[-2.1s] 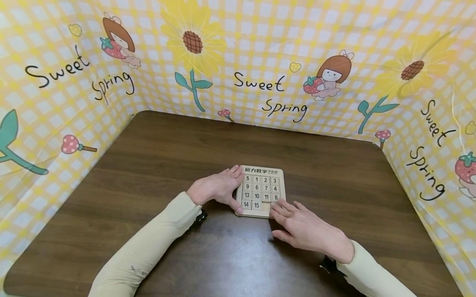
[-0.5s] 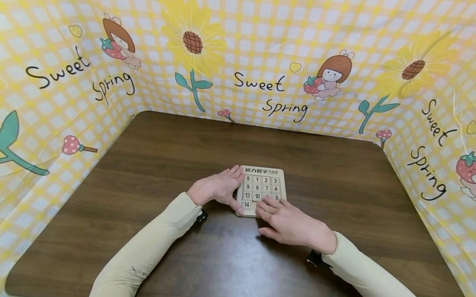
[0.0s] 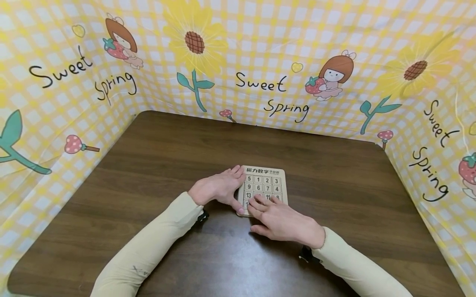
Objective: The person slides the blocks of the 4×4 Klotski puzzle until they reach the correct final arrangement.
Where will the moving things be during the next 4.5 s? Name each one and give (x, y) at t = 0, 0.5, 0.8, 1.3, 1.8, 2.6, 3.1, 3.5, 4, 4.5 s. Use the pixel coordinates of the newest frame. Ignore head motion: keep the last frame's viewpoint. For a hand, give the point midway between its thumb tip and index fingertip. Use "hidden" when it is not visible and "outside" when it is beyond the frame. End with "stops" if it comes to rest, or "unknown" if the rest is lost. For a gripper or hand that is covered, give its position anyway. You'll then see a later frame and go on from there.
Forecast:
number 14 tile: (248, 205) (257, 206) stops
right hand: (241, 217) (249, 217) (251, 215) (242, 205) (242, 209) (244, 207) (242, 198) (241, 200) (242, 208) (244, 206)

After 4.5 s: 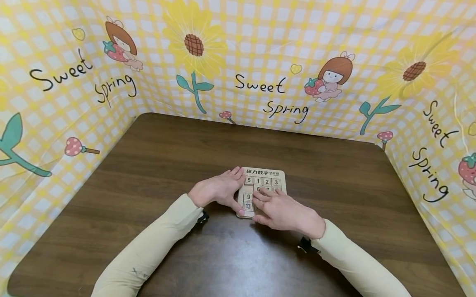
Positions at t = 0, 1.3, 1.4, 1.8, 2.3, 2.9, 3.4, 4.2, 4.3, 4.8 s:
right hand: (244, 208) (241, 199) (241, 200) (249, 193) (249, 193) (240, 192) (250, 192) (253, 195) (251, 195) (248, 195)

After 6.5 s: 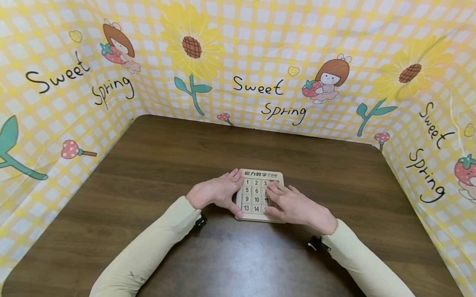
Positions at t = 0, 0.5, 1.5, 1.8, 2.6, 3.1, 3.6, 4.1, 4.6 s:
right hand: (257, 198) (266, 202) (265, 193) (264, 198) (266, 212) (265, 204) (266, 211) (268, 224) unknown

